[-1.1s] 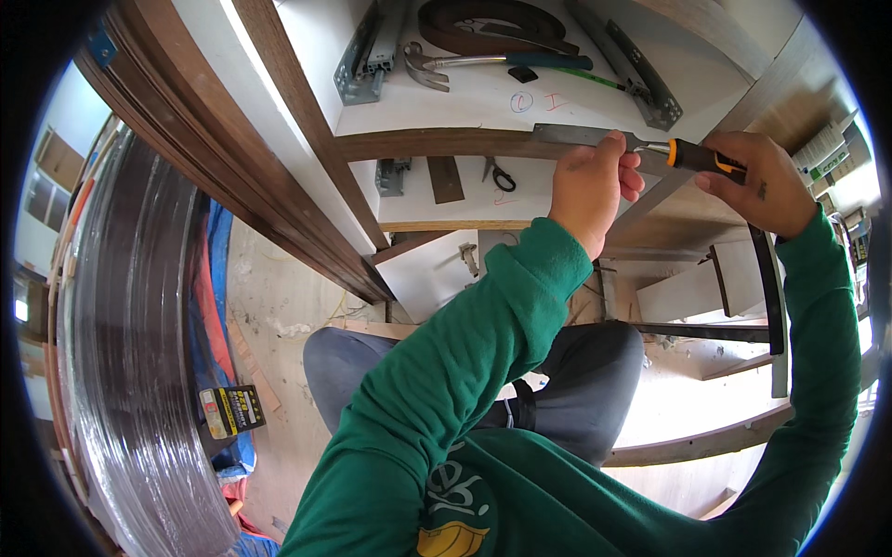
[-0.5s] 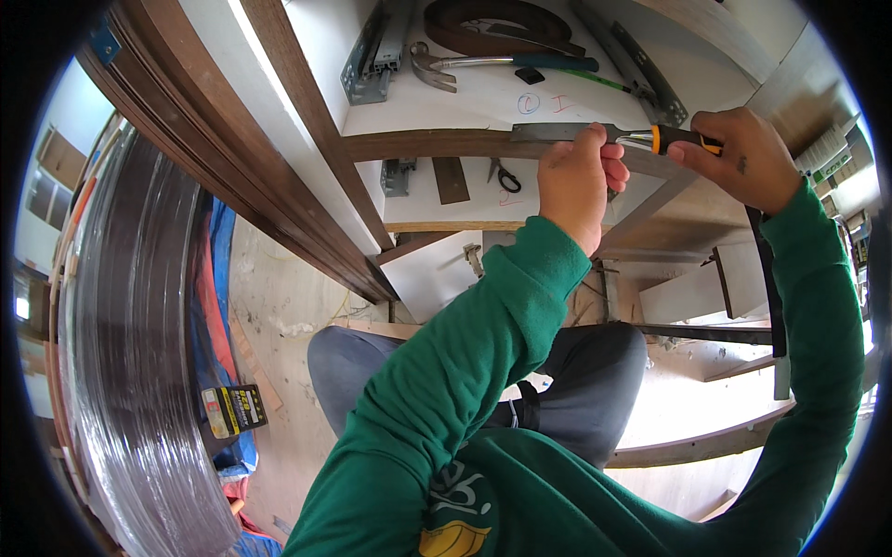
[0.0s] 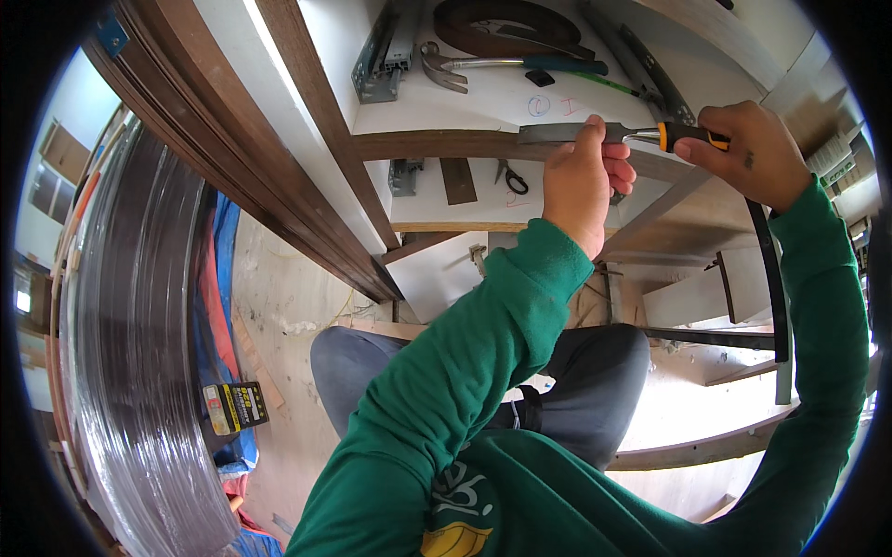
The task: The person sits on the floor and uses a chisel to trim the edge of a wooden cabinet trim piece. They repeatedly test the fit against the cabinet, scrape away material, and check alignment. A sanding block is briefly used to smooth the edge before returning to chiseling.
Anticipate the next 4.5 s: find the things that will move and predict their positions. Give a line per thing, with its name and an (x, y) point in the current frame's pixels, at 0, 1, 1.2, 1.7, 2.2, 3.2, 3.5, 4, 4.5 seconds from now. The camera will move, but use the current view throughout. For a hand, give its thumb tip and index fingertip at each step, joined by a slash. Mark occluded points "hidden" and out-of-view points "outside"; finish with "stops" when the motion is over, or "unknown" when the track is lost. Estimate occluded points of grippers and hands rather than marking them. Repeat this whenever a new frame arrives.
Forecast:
flat steel chisel-like tool with black and orange handle: (630, 134) (628, 134) (610, 131) (615, 136) (617, 135) (608, 130) (571, 121) (556, 118) (552, 80)
left hand: (590, 120)/(617, 151) (593, 118)/(616, 151) (577, 115)/(601, 144) (576, 121)/(604, 161) (575, 117)/(603, 152) (569, 111)/(594, 144) (529, 107)/(560, 138) (456, 147)/(452, 117) (432, 128)/(440, 122)
right hand: (677, 148)/(715, 144) (666, 150)/(709, 148) (666, 147)/(707, 146) (673, 151)/(712, 146) (674, 149)/(714, 149) (655, 144)/(702, 146) (630, 134)/(674, 128) (624, 141)/(664, 157) (596, 115)/(603, 173)

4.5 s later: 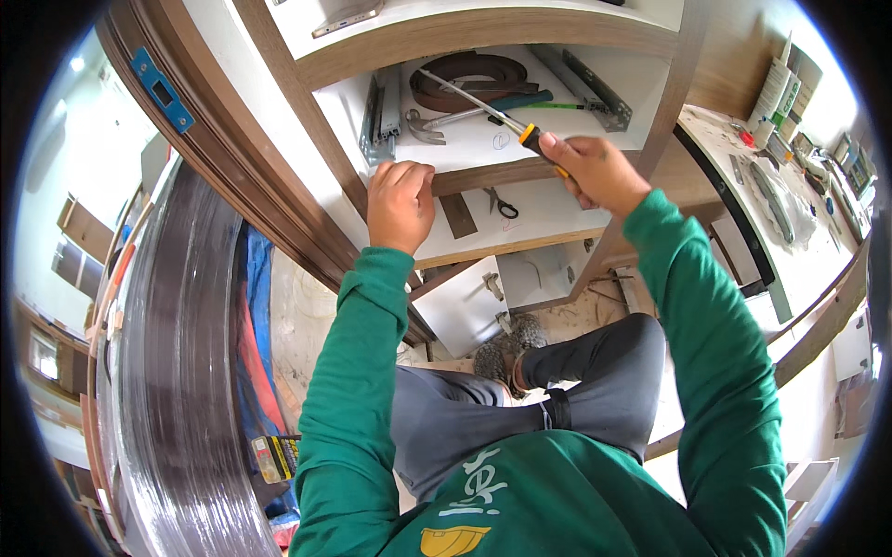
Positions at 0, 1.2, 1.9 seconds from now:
flat steel chisel-like tool with black and orange handle: (502, 118) (608, 297) (605, 297)
left hand: (425, 176)/(430, 171) (527, 141)/(527, 136) (550, 233)/(553, 226)
right hand: (539, 135)/(562, 179) (619, 317)/(605, 337) (616, 317)/(603, 337)

